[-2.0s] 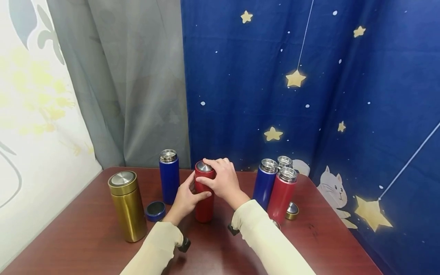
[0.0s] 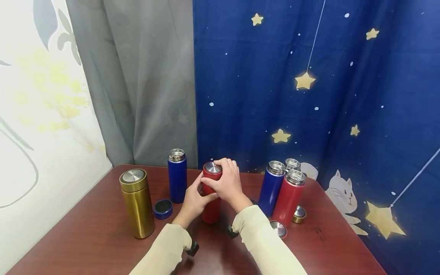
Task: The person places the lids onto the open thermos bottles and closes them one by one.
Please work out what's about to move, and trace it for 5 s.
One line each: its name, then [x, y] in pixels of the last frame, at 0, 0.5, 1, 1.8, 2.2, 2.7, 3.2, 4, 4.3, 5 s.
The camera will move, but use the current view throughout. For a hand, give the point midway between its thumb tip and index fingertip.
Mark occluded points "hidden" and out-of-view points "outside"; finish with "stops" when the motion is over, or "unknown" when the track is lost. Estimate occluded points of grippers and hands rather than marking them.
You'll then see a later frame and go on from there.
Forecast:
left hand: [208, 181] [208, 181] [210, 181] [210, 181] [211, 181] [210, 182] [210, 182] [209, 181] [202, 180] [173, 167]
right hand: [204, 170] [204, 169] [204, 170] [204, 170] [203, 169] [203, 168] [203, 168] [207, 165] [213, 166] [221, 181]

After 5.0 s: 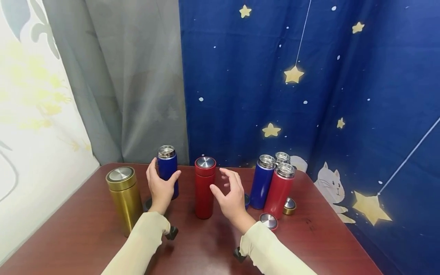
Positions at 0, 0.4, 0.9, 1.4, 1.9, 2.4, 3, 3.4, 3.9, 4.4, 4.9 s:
blue thermos bottle: [168, 173] [169, 173] [169, 175] [172, 180] [171, 185] [171, 191] [165, 200] [160, 206] [151, 215] stops
blue thermos lid with black top: [149, 204] hidden hidden hidden hidden hidden hidden hidden hidden hidden [164, 207]
left hand: [163, 164] [162, 165] [163, 165] [165, 171] [165, 175] [165, 181] [158, 189] [152, 196] [144, 205] [140, 207] [140, 207]
right hand: [211, 177] [213, 187] [211, 194] [201, 200] [192, 205] [187, 207] [180, 206] [173, 204] [163, 210] [154, 211] [152, 215]

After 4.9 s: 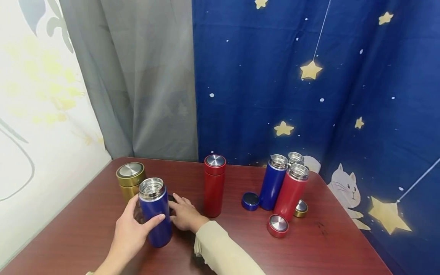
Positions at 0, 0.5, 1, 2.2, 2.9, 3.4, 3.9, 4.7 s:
blue thermos bottle: [156, 212] [157, 213] [156, 213] [163, 209] [165, 206] [170, 202] [175, 198] [180, 193]
blue thermos lid with black top: [172, 204] [174, 209] [175, 210] [184, 212] [188, 216] [193, 217] [197, 218] [203, 212]
left hand: [149, 203] [149, 203] [148, 204] [156, 198] [158, 195] [163, 191] [168, 188] [174, 183]
right hand: [161, 211] [166, 213] [168, 215] [177, 213] [182, 216] [187, 217] [190, 217] [196, 210]

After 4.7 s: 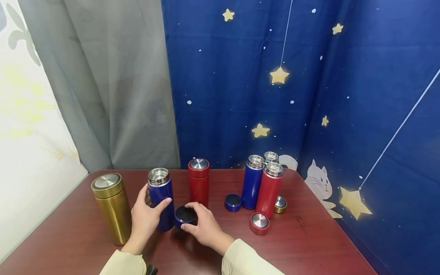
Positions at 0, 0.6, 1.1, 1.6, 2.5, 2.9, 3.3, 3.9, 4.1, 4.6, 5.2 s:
blue thermos bottle: [162, 200] [164, 196] [165, 194] [166, 193] [168, 191] [168, 190] [168, 191] [171, 194] [172, 194] [173, 195] [173, 198]
blue thermos lid with black top: [186, 217] [185, 212] [186, 207] [185, 200] [184, 189] [182, 181] [179, 175] [177, 169] [177, 168] [173, 167] [169, 168]
left hand: [155, 190] [157, 187] [158, 186] [159, 183] [160, 183] [160, 182] [162, 183] [165, 184] [166, 184] [167, 186] [167, 188]
right hand: [178, 216] [179, 211] [179, 208] [180, 199] [182, 189] [180, 182] [178, 176] [174, 169] [173, 168] [168, 167] [164, 167]

